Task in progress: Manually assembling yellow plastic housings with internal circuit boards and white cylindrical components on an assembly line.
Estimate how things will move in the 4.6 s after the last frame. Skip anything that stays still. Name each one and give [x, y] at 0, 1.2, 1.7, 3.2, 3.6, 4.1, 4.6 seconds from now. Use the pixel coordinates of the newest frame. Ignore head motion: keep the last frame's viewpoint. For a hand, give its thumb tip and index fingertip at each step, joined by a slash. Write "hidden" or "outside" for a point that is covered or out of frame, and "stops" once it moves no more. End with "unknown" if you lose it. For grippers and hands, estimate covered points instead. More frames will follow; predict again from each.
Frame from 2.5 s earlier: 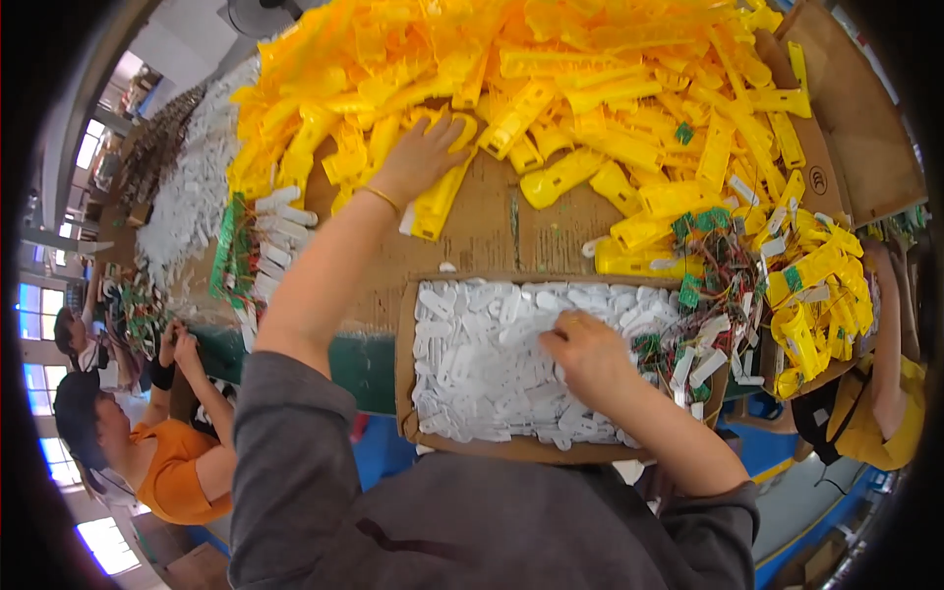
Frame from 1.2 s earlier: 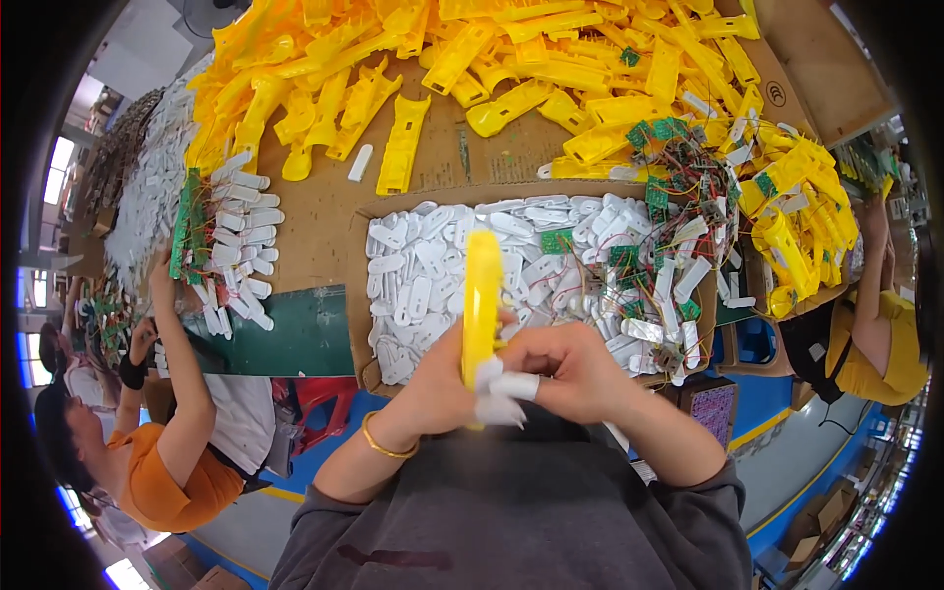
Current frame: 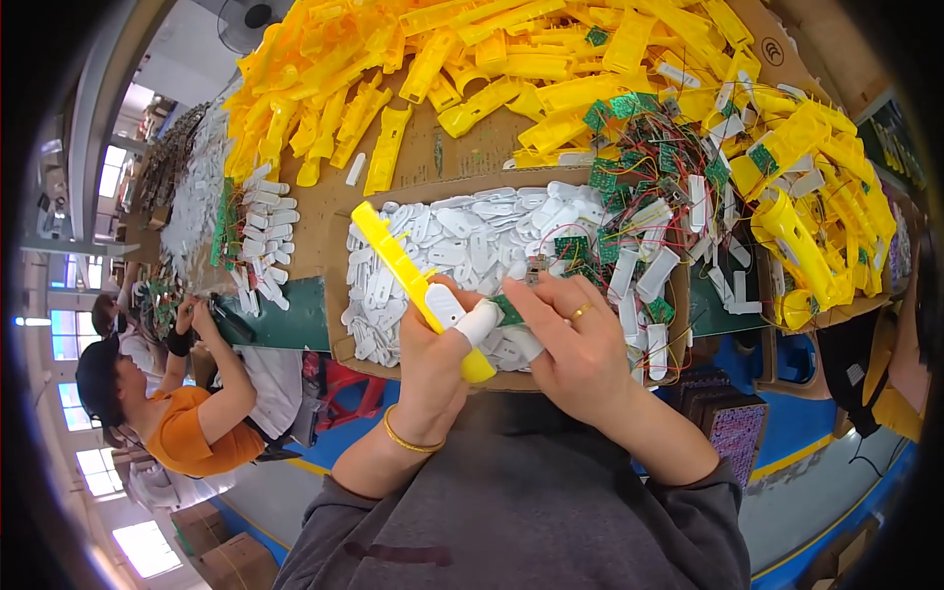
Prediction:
yellow plastic housing: [417, 288] [474, 225] [553, 213] [549, 200] [883, 123] [724, 6] outside
small white plastic piece: [444, 305] [449, 271] [513, 253] hidden hidden hidden hidden
green circuit board with wires: [506, 310] [468, 280] [531, 277] [536, 253] hidden hidden hidden
heap of yellow plastic housings: [465, 52] [465, 52] [465, 52] [465, 52] [465, 52] [465, 52] [481, 25]
left hand: [480, 316]/[462, 284] [460, 291]/[476, 237] [526, 284]/[544, 230] [505, 216]/[555, 206] [420, 182]/[437, 155] [256, 95]/[237, 99] [297, 99]/[289, 95]
right hand: [541, 325]/[517, 284] [500, 311]/[483, 255] [546, 280]/[539, 250] [546, 255]/[537, 219] [885, 164]/[891, 151] [751, 1]/[771, 4] [640, 3]/outside

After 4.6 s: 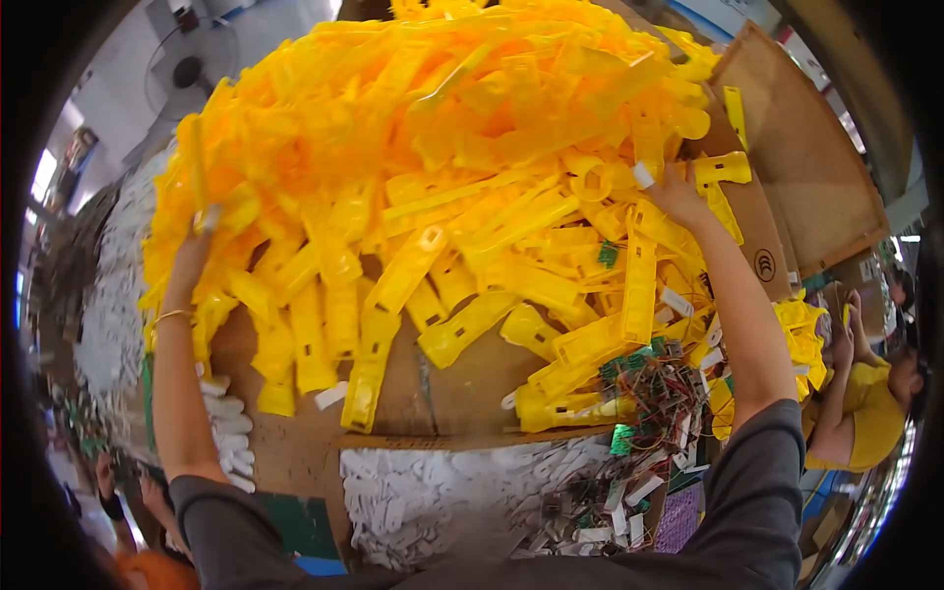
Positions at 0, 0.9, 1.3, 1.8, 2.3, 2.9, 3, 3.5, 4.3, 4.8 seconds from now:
yellow plastic housing: hidden hidden hidden hidden hidden hidden [451, 427] [446, 407] [484, 527] [515, 535]
small green circuit board: [606, 255] [606, 255] [561, 274] [467, 359] [467, 359] hidden hidden hidden hidden hidden
heap of yellow plastic housings: [435, 162] [397, 211] [403, 205] [434, 279] stops
left hand: [211, 233]/[200, 220] [187, 305]/[180, 296] [307, 287]/[300, 287] [317, 375]/[301, 337] [476, 396]/[446, 378] [421, 429]/[417, 403] [392, 430]/[398, 403] [427, 445]/[407, 421] [468, 528]/[509, 528] [510, 548]/[531, 526]
right hand: [634, 178]/[656, 157] [669, 196]/[688, 187] [570, 233]/[601, 201] [593, 368]/[597, 337] [586, 480]/[586, 464] [475, 350]/[469, 341] [500, 351]/[491, 338] [584, 509]/[563, 506] [556, 554]/[539, 544] [540, 562]/[538, 551]

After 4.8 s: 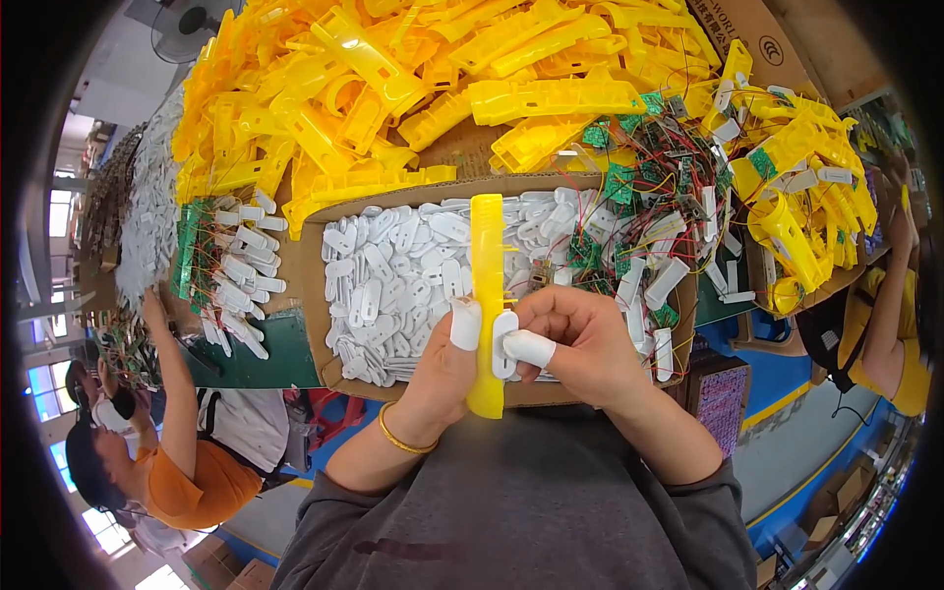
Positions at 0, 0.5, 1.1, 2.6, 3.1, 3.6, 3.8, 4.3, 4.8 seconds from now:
yellow plastic housing: [485, 302] [480, 339] [396, 294] [493, 266] [573, 266] [883, 173] [870, 201] hidden hidden
yellow plastic housing: [543, 140] [543, 140] [543, 140] [543, 140] [543, 140] [543, 140] [543, 140] [527, 73] [378, 255]
small white plastic piece: [504, 344] [483, 391] [458, 362] [473, 303] [529, 319] hidden hidden hidden hidden
green circuit board with wires: hidden hidden [519, 337] [495, 312] [543, 334] [862, 174] hidden hidden hidden
left hand: [467, 306]/[512, 301] [508, 390]/[506, 338] [507, 367]/[455, 302] [487, 312]/[501, 268] [536, 346]/[538, 282] [482, 320]/[482, 246] [447, 276]/[468, 231] [507, 108]/[500, 85] [378, 281]/[386, 243]
right hand: [512, 344]/[512, 329] [509, 387]/[518, 380] [541, 345]/[520, 313] [524, 341]/[507, 309] [539, 336]/[530, 309] [861, 190]/[863, 166] [881, 186]/[891, 176] [558, 278]/[549, 261] [474, 287]/[465, 274]

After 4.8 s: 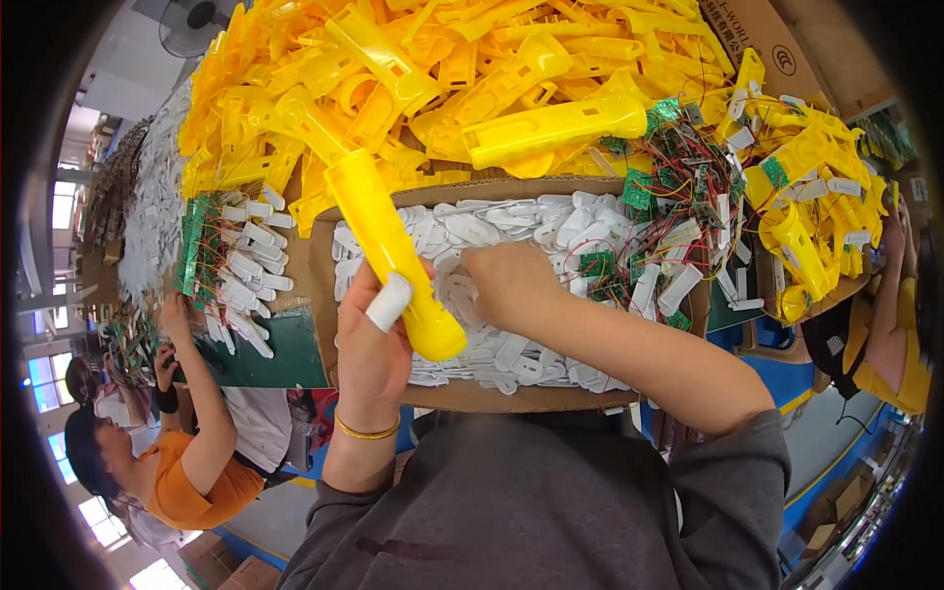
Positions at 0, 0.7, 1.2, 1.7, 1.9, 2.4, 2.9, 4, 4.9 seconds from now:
yellow plastic housing: [392, 254] [484, 299] [488, 308] [453, 308] [426, 306] [406, 304] [446, 289] [550, 271] [910, 215]
small white plastic piece: hidden [532, 340] [516, 351] [473, 340] [457, 347] [457, 361] [443, 314] [511, 323] hidden
green circuit board with wires: [596, 264] [596, 264] [596, 264] [593, 264] [592, 271] [517, 342] [520, 339] [528, 342] [913, 213]
left hand: [394, 280]/[401, 241] [473, 305]/[506, 297] [486, 322]/[508, 298] [522, 369]/[498, 322] [502, 362]/[468, 318] [506, 361]/[469, 305] [473, 319]/[485, 283] [522, 351]/[529, 276] [466, 299]/[465, 240]
right hand: [487, 289]/[478, 276] [546, 342]/[535, 322] [522, 339]/[518, 336] [625, 270]/[605, 255] [627, 272]/[603, 255] [540, 351]/[505, 310] [533, 349]/[522, 314] [548, 344]/[537, 302] [914, 244]/[906, 225]

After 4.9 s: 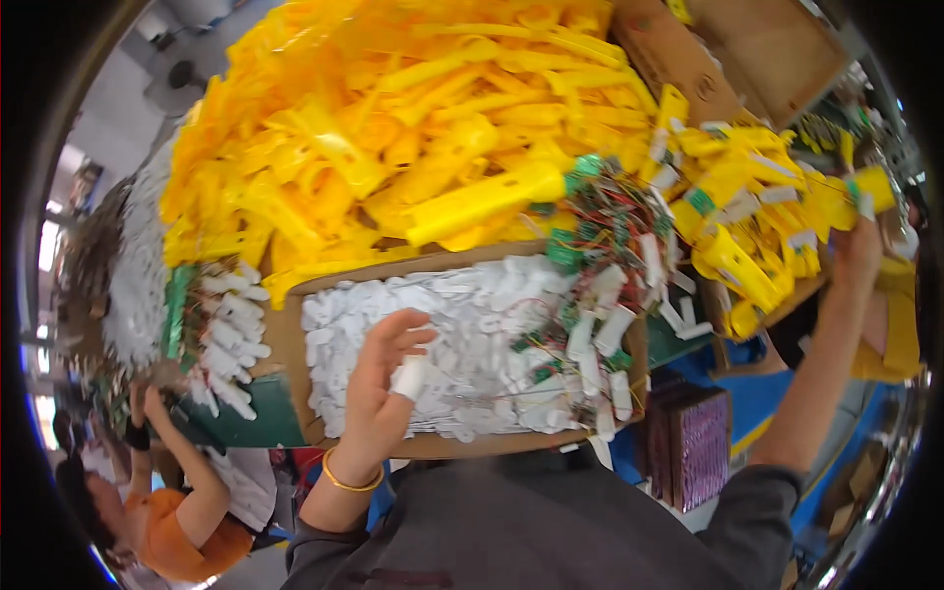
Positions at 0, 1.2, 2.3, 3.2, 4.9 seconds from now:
yellow plastic housing: [485, 202] [338, 329] [442, 391] [376, 401] [503, 344]
small white plastic piece: hidden hidden [454, 430] [421, 427] [468, 392]
green circuit board with wires: hidden hidden hidden [460, 402] [483, 409]
left hand: [418, 363]/[412, 313] [363, 360]/[328, 291] [467, 418]/[465, 364] [451, 427]/[423, 399] [480, 418]/[482, 350]
right hand: [860, 221]/[850, 206] [488, 352]/[477, 346] [465, 408]/[465, 406] [480, 410]/[456, 380] [494, 422]/[482, 388]

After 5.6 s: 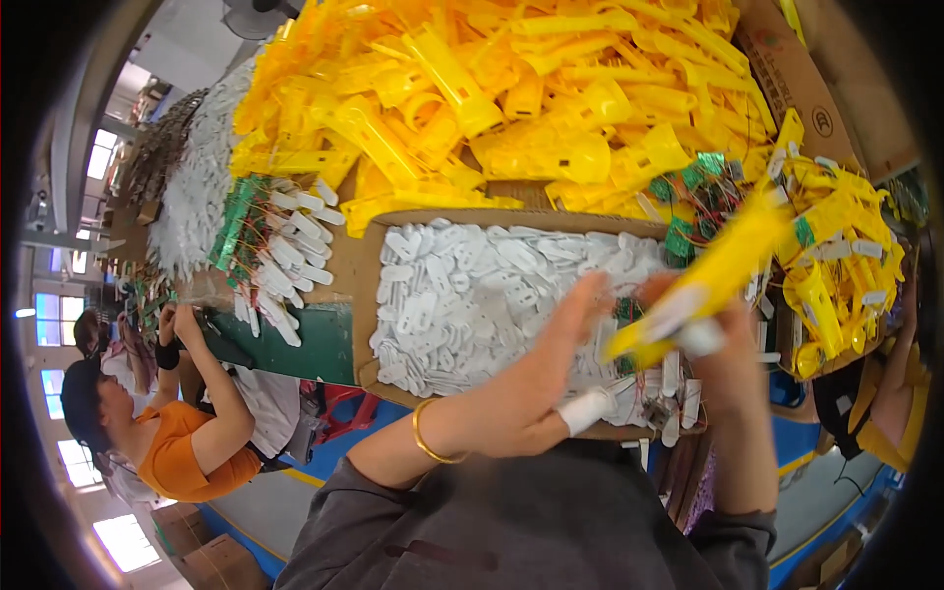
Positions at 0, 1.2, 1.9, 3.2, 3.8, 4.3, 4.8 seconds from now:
yellow plastic housing: hidden [389, 203] [539, 332] [411, 321] [525, 301] [560, 307] [606, 317]
small white plastic piece: hidden hidden [546, 380] [445, 348] [500, 335] [536, 342] [558, 360]
green circuit board with wires: [636, 310] [636, 310] [636, 310] [513, 338] [529, 357] [563, 362] [569, 380]
left hand: [593, 386]/[606, 293] [391, 224]/[435, 188] [538, 339]/[562, 327] [492, 348]/[466, 313] [491, 335]/[547, 305] [558, 357]/[562, 306] [568, 387]/[584, 304]
right hand: [675, 313]/[664, 286] [513, 319]/[516, 310] [556, 366]/[561, 364] [570, 350]/[528, 313] [552, 370]/[548, 345] [573, 381]/[571, 360] [578, 389]/[577, 371]

